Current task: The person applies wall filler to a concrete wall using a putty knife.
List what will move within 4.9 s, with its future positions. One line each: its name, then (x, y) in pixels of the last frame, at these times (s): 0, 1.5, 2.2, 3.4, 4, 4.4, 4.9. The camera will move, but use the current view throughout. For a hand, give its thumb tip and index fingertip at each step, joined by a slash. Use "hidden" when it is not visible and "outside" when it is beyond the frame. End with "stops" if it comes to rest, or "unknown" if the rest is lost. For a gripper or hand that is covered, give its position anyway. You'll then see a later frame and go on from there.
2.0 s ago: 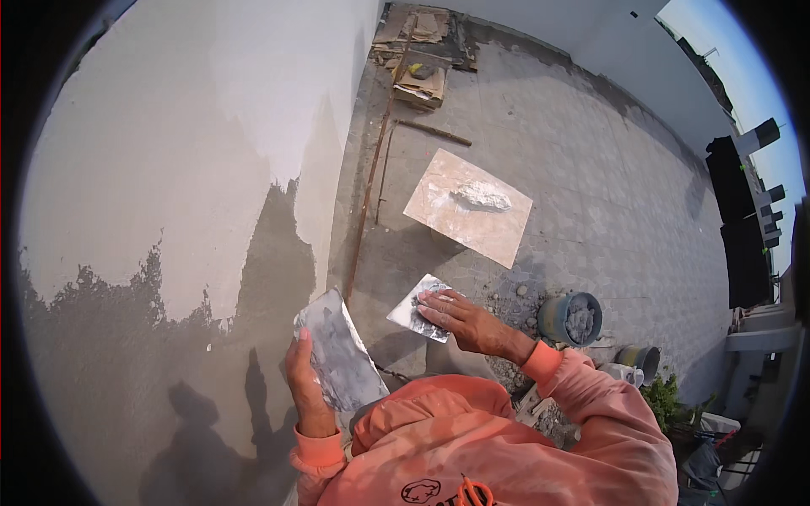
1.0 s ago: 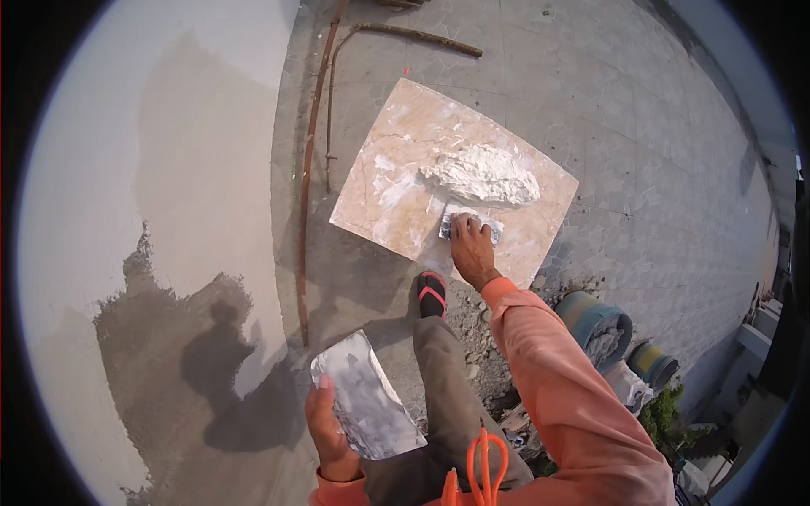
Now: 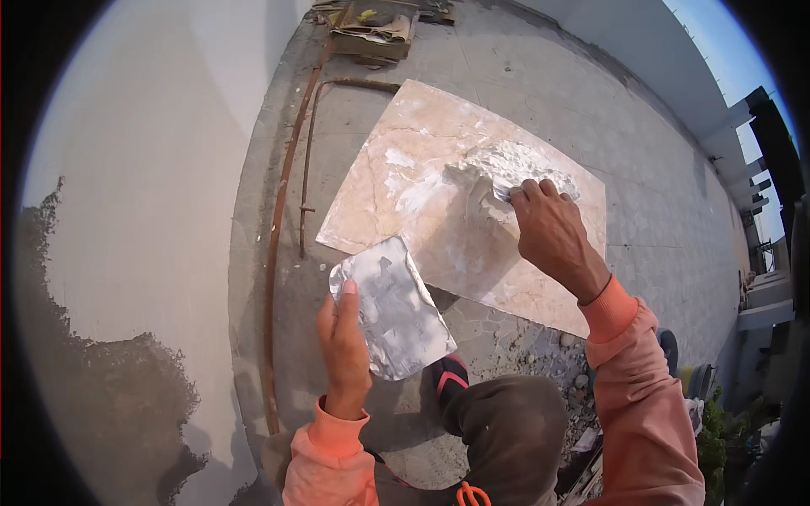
large rectangular metal putty blade: (392, 309) (388, 325) (407, 316) (383, 318) (380, 321) (385, 320) (389, 320)
small metal putty scraper: (509, 190) (475, 171) (515, 211) (503, 205) (523, 217) (550, 189) (521, 199)
left hand: (346, 284)/(367, 280) (335, 290)/(362, 291) (352, 283)/(376, 274) (330, 285)/(359, 287) stops
right hand: (522, 227)/(519, 216) (491, 181)/(489, 172) (538, 215)/(527, 208) (542, 212)/(530, 207) (558, 228)/(546, 219) (569, 211)/(556, 200) (551, 209)/(539, 202)

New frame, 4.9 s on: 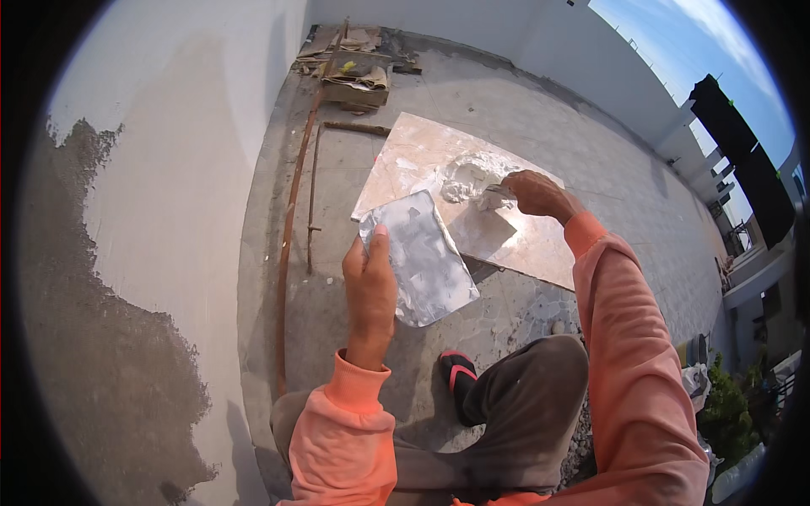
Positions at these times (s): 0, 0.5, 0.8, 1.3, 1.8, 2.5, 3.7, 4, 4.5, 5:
small metal putty scraper: (499, 191) (507, 207) (506, 204) (499, 204) (503, 175) (475, 197) (461, 167) (468, 168) (483, 192) (499, 203)
left hand: (377, 226)/(395, 226) (376, 227)/(394, 226) (376, 229)/(394, 228) (366, 229)/(385, 227) (376, 227)/(396, 226) (370, 229)/(389, 228) (361, 236)/(381, 233) (358, 232)/(380, 229) (359, 230)/(381, 227) (392, 234)/(414, 230)
right hand: (523, 194)/(513, 191) (533, 204)/(522, 202) (532, 205)/(518, 201) (523, 199)/(512, 197) (520, 185)/(509, 181) (505, 192)/(496, 187) (478, 168)/(469, 165) (485, 175)/(478, 171) (508, 192)/(497, 186) (526, 229)/(506, 204)

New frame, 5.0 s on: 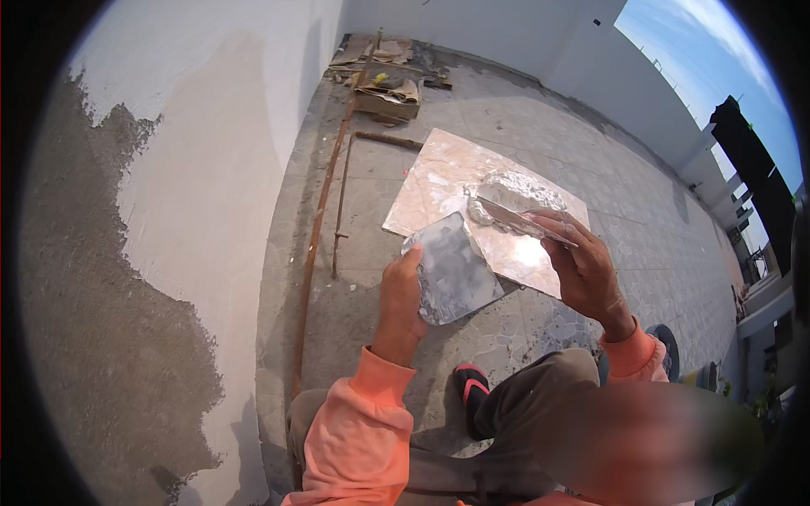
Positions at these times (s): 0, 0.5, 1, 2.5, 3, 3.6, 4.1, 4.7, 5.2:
large rectangular metal putty blade: (452, 268) (462, 283) (454, 281) (435, 278) (443, 275) (426, 272) (446, 260) (473, 259) (476, 252)
small metal putty scraper: (521, 221) (511, 268) (560, 245) (555, 248) (513, 237) (501, 216) (549, 192) (574, 196) (529, 235)
left hand: (418, 245)/(439, 243) (429, 246)/(452, 246) (427, 243)/(452, 245) (408, 241)/(432, 242) (412, 240)/(436, 241) (394, 240)/(415, 239) (416, 237)/(432, 235) (443, 236)/(458, 239) (437, 226)/(461, 222)
right hand: (546, 247)/(528, 222) (538, 288)/(510, 268) (580, 217)/(561, 227) (565, 240)/(567, 243) (526, 227)/(523, 228) (521, 210)/(519, 208) (557, 195)/(552, 188) (589, 204)/(582, 189) (540, 249)/(537, 227)

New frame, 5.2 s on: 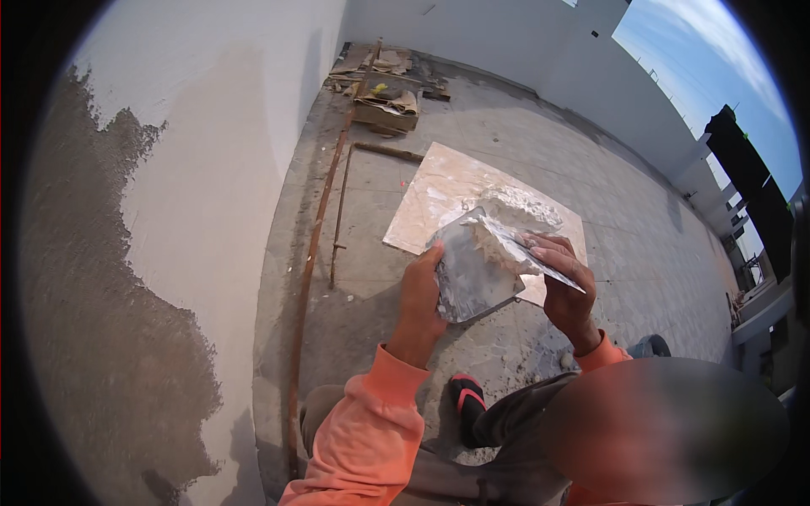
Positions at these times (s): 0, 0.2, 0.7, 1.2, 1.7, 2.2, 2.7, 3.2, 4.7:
large rectangular metal putty blade: (473, 268) (455, 266) (449, 273) (454, 273) (401, 279) (386, 288) (399, 281) (386, 276) (424, 275)
small metal putty scraper: (525, 253) (508, 263) (490, 258) (494, 245) (493, 193) (545, 252) (491, 257) (450, 218) (509, 221)
left hand: (436, 242)/(460, 239) (412, 238)/(441, 233) (403, 239)/(432, 234) (400, 239)/(431, 234) (344, 250)/(376, 238) (331, 258)/(363, 247) (347, 250)/(372, 238) (336, 246)/(361, 233) (374, 247)/(404, 237)
right hand: (535, 266)/(534, 246) (504, 296)/(506, 263) (490, 291)/(487, 254) (519, 259)/(502, 233) (495, 184)/(499, 185) (551, 242)/(550, 241) (509, 249)/(505, 250) (468, 220)/(468, 221) (522, 251)/(520, 245)

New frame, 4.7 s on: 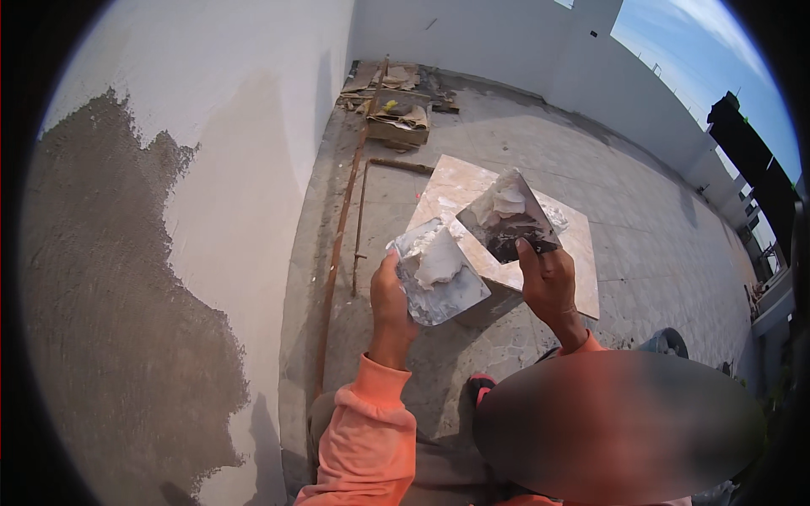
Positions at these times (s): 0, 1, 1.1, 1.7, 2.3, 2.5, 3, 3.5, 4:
large rectangular metal putty blade: (437, 272) (423, 279) (418, 278) (390, 283) (389, 283) (396, 279) (399, 280) (422, 281) (392, 278)
small metal putty scraper: (508, 219) (490, 254) (493, 244) (491, 203) (470, 212) (466, 225) (489, 249) (471, 279) (455, 281)
left hand: (392, 248)/(418, 239) (375, 249)/(406, 239) (370, 249)/(400, 238) (337, 260)/(364, 248) (340, 259)/(362, 248) (349, 253)/(371, 242) (355, 256)/(376, 247) (374, 261)/(405, 245) (340, 257)/(370, 245)
right hand: (521, 245)/(519, 239) (520, 277)/(504, 249) (522, 268)/(509, 244) (490, 205)/(492, 200) (476, 213)/(471, 208) (476, 227)/(471, 220) (500, 244)/(497, 242) (484, 294)/(472, 271) (473, 293)/(450, 273)

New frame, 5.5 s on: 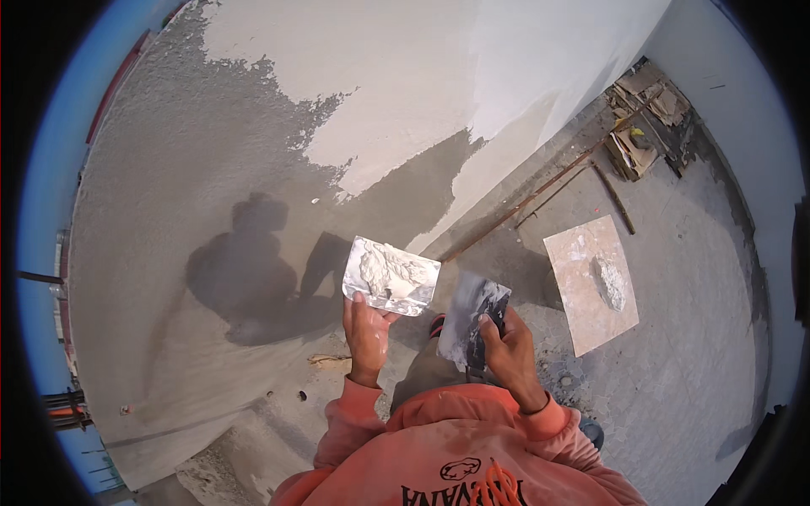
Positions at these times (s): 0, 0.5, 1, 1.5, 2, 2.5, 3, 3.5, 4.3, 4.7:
large rectangular metal putty blade: (391, 276) (385, 320) (351, 327) (331, 333) (342, 299) (330, 255) (296, 302) (302, 313) (309, 312) (302, 309)
small metal putty scraper: (475, 320) (488, 311) (428, 340) (347, 372) (337, 338) (324, 229) (283, 2) (325, 10) (270, 56) (271, 24)
left hand: (358, 294)/(366, 268) (347, 343)/(354, 320) (304, 335)/(323, 311) (295, 336)/(317, 313) (308, 297)/(323, 286) (288, 257)/(308, 243) (249, 296)/(278, 270) (264, 299)/(292, 285) (274, 296)/(301, 282) (265, 298)/(292, 280)
right hand: (485, 318)/(484, 319) (502, 314)/(492, 305) (475, 347)/(435, 337) (391, 382)/(350, 378) (348, 333)/(332, 327) (327, 213)/(327, 203) (292, 21)/outside (323, 47)/outside (299, 111)/(257, 60) (324, 14)/(281, 11)

